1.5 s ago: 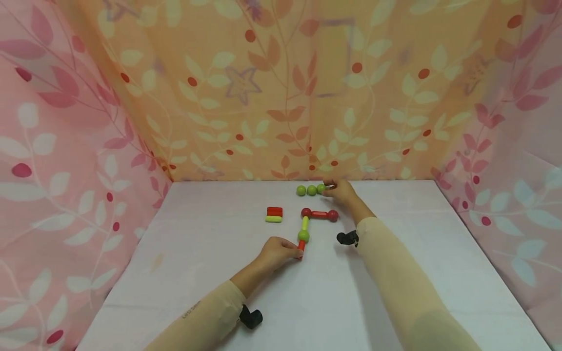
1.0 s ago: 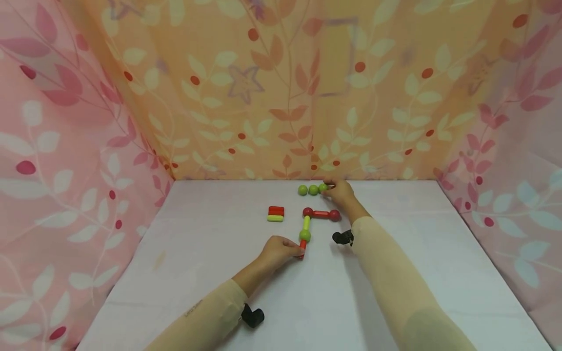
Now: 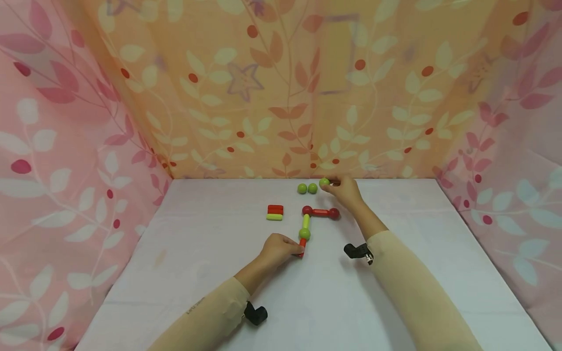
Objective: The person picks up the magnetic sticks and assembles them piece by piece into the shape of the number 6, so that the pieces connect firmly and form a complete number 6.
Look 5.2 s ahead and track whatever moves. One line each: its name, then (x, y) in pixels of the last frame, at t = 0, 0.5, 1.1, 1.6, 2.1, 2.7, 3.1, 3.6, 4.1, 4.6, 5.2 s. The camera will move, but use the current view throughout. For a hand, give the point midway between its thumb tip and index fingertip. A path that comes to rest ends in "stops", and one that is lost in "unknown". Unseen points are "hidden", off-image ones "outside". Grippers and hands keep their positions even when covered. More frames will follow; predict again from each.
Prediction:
green magnetic ball: (324, 182) (326, 201) (320, 232) (320, 246) (319, 252) (313, 255) (311, 254) stops
left hand: (301, 252) (301, 251) (302, 250) (305, 249) (307, 247) (308, 245) (309, 245) (309, 244) (309, 244) (305, 242) (276, 220)
right hand: (322, 182) (325, 201) (320, 233) (319, 248) (318, 254) (313, 257) (311, 256) stops

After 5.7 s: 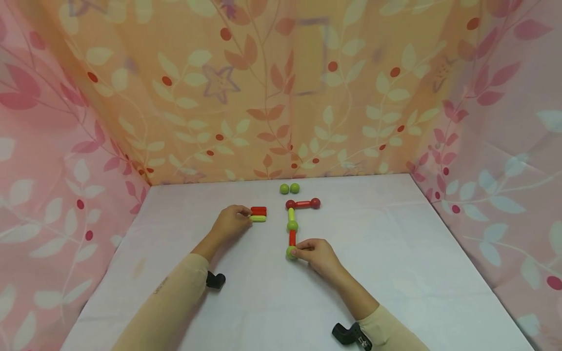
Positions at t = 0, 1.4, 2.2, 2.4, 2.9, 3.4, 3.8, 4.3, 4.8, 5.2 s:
yellow-green magnetic stick: (257, 218) (262, 225) (276, 267) (284, 270) (293, 270) stops
left hand: (249, 219) (255, 228) (268, 269) (276, 271) (285, 272) (286, 272) (286, 272) (284, 265) (285, 240) (289, 239)

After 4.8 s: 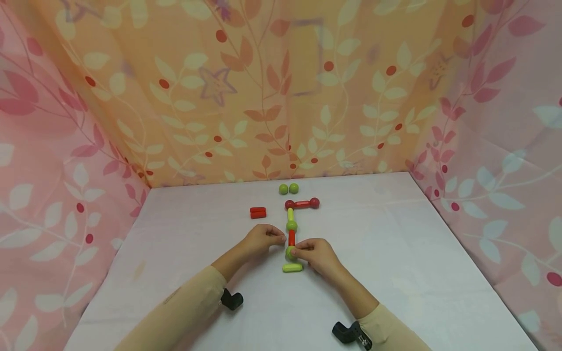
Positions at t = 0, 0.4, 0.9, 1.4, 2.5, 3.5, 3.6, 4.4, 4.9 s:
yellow-green magnetic stick: (292, 267) (292, 267) (292, 267) (292, 267) (300, 247) (304, 226) stops
right hand: (292, 252) (292, 252) (292, 253) (298, 267) (305, 249) (308, 226) stops

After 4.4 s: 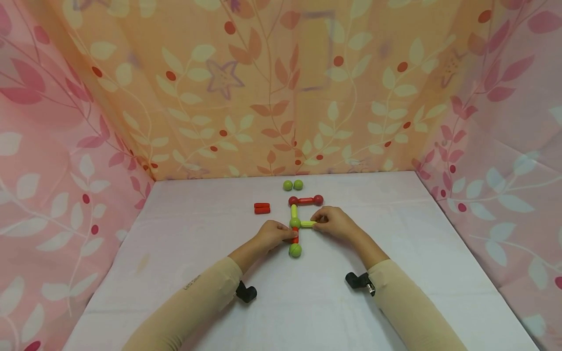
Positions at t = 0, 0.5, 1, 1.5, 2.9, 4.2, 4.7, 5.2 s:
red magnetic stick: (262, 205) (262, 205) (262, 205) (262, 205) (262, 205) (262, 189) (276, 188) (302, 212)
right hand: (312, 225) (312, 225) (313, 224) (310, 220) (261, 197) (263, 190) (278, 191) (304, 216)

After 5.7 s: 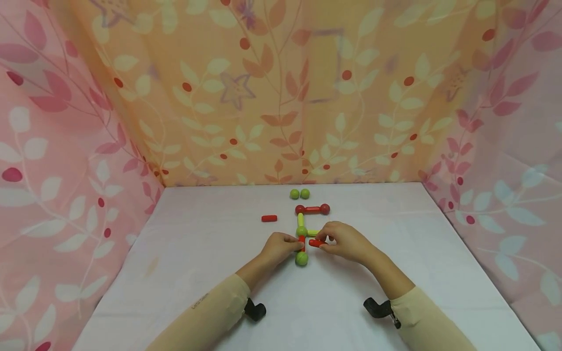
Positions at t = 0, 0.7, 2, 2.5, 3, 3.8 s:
red magnetic stick: (316, 243) (316, 260) stops
left hand: (302, 247) (302, 247) (300, 237) (311, 230) (313, 235) (311, 238)
right hand: (318, 247) (317, 261) (317, 262) (317, 263) (317, 262) (309, 195)

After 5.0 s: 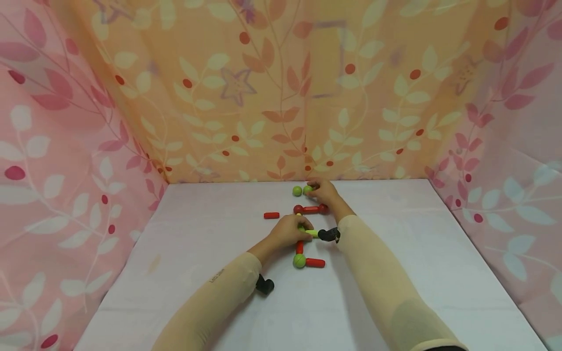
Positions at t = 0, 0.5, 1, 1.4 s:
green magnetic ball: (308, 190) (310, 189) (313, 191) (320, 201)
right hand: (306, 188) (308, 187) (312, 190) (319, 202)

